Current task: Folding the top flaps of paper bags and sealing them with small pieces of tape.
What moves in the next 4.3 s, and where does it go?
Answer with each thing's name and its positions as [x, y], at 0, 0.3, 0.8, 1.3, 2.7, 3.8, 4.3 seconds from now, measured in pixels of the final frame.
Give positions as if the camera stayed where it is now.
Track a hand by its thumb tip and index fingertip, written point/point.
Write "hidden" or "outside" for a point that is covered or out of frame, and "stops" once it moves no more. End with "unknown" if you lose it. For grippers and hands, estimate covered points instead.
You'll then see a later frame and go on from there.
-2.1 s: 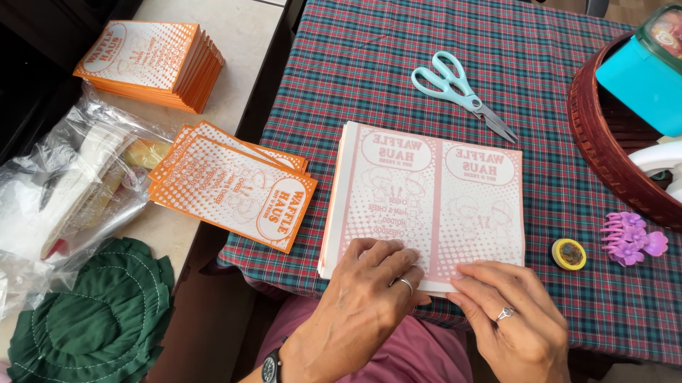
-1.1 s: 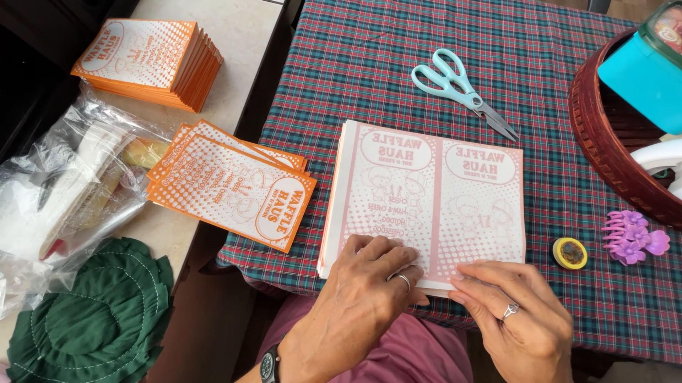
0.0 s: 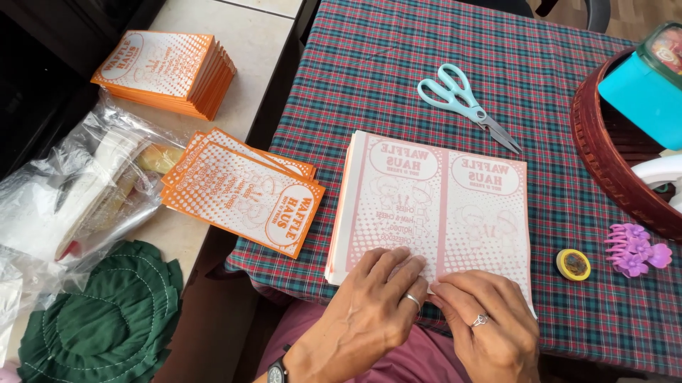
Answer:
left hand: [421, 289]/[424, 277] [351, 292]/[361, 276] [349, 292]/[351, 265] [355, 286]/[344, 271] [352, 263]/[345, 270] [356, 261]/[344, 273] [352, 258]/[330, 252]

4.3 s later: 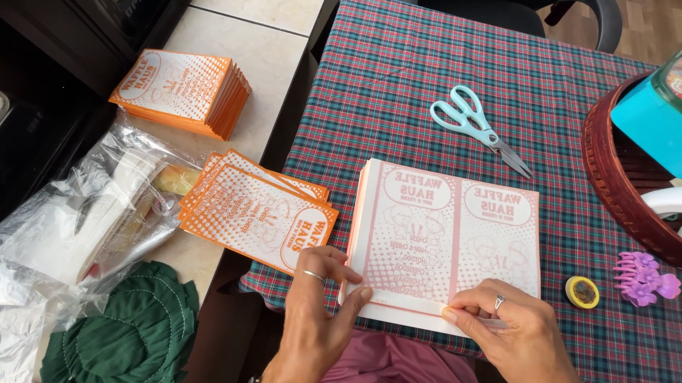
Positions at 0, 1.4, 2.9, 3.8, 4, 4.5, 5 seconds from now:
small round yellow cap: [582, 292] [582, 292] [582, 292] [599, 306] [481, 329] [512, 332] [541, 339]
left hand: [365, 288]/[344, 283] [406, 331]/[440, 313] [411, 329]/[463, 315] [409, 331]/[462, 312] [414, 335]/[461, 315] stops
right hand: [447, 314]/[452, 310] [479, 322]/[482, 318] [500, 322]/[505, 323] [570, 314]/[588, 303] [468, 344]/[473, 329] [496, 350]/[504, 333] [520, 349]/[533, 335]

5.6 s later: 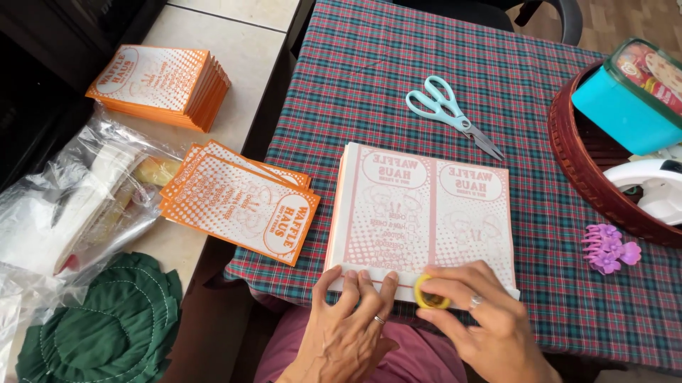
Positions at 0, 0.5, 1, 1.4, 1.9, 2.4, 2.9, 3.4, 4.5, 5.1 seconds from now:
Waffle Haus printed paper bag sheet: [428, 221] [426, 222] [429, 223] [429, 221] [429, 224] [432, 222] [433, 223] [433, 222] [422, 214] [426, 207]
small round yellow cap: [432, 292] [383, 277] [358, 271] [398, 271] [426, 295] [429, 288] [564, 291] [577, 289] stops
left hand: [388, 331]/[392, 275] [419, 340]/[400, 274] [372, 285]/[355, 266] [416, 291]/[401, 275] [435, 317]/[427, 300] [363, 285]/[370, 277] [368, 277]/[353, 293] [402, 279]/[416, 241] [402, 292]/[414, 273] [425, 289]/[430, 278]
right hand: [417, 306]/[421, 287] [395, 303]/[417, 265] [423, 296]/[423, 288] [423, 296]/[422, 286] [447, 333]/[453, 277] [410, 294]/[430, 279] [548, 295]/[575, 285] [472, 261]/[465, 267] [492, 237]/[487, 226] [494, 292]/[494, 287]

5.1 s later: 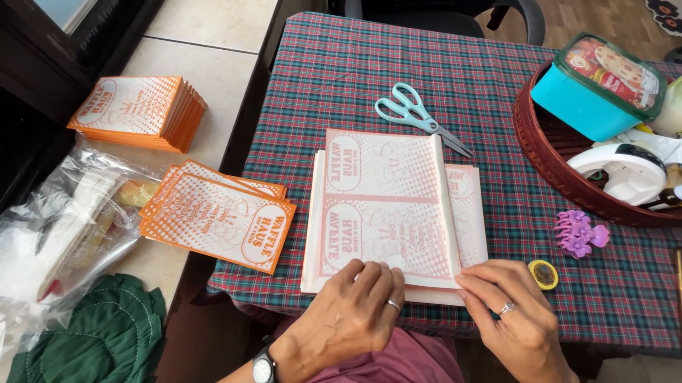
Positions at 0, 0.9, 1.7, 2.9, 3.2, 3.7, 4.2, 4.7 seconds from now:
left hand: [390, 285]/[395, 274] [438, 271]/[421, 272] [436, 272]/[417, 270] [406, 271]/[401, 255] [404, 270]/[402, 253] [380, 276]/[373, 261] [342, 271]/[323, 272] [340, 268]/[323, 275]
right hand: [459, 283]/[458, 277] [464, 284]/[463, 278] [460, 280]/[460, 279] [448, 306]/[435, 284] [434, 309]/[423, 283] [425, 307]/[420, 282] [417, 308]/[410, 283] [414, 307]/[409, 282]

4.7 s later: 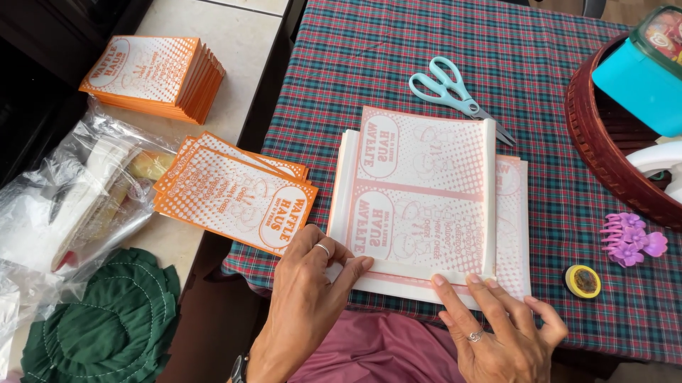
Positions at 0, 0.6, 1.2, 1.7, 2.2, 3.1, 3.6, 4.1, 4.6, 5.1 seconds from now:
small round yellow cap: [583, 281] [583, 281] [583, 281] hidden hidden hidden hidden hidden [457, 291] [489, 298]
left hand: [366, 260]/[346, 265] [349, 256]/[361, 251] [411, 321]/[408, 278] [619, 311]/[615, 313] [622, 259]/[623, 283] [354, 288]/[377, 257] [444, 324]/[452, 287] [344, 296]/[376, 260] [448, 322]/[430, 279] [456, 325]/[431, 282]
right hand: [445, 308]/[440, 281] [447, 304]/[442, 280] [442, 307]/[442, 285] [463, 323]/[461, 319] [444, 323]/[454, 300] [451, 305]/[444, 289] [503, 315]/[505, 287] [485, 313]/[500, 278] [440, 300]/[453, 287] [479, 302]/[496, 292]

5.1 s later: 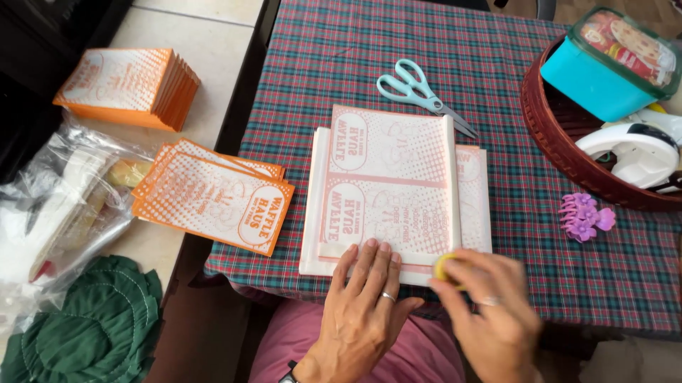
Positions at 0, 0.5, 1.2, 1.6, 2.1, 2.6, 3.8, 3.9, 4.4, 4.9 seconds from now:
Waffle Haus printed paper bag sheet: [391, 184] [383, 200] [388, 289] [392, 312] [406, 290] [398, 291] [399, 318] [404, 323] [457, 114] [398, 198]
small round yellow cap: [450, 270] [543, 266] stops
left hand: [423, 299]/[398, 261] [437, 300]/[446, 281] [453, 380]/[441, 366] [432, 288]/[443, 250] [425, 254]/[428, 249] [411, 242]/[409, 243] [404, 287]/[395, 283] [410, 289]/[402, 286] [420, 247]/[435, 230] [355, 271]/[369, 261]
right hand: [442, 275]/[456, 264] [531, 263]/[540, 261] [478, 296]/[482, 280] [451, 314]/[454, 294] [460, 301]/[459, 278] [446, 321]/[456, 304] [447, 317]/[470, 288] [452, 322]/[467, 289] [519, 225]/[511, 227] [433, 269]/[424, 264]

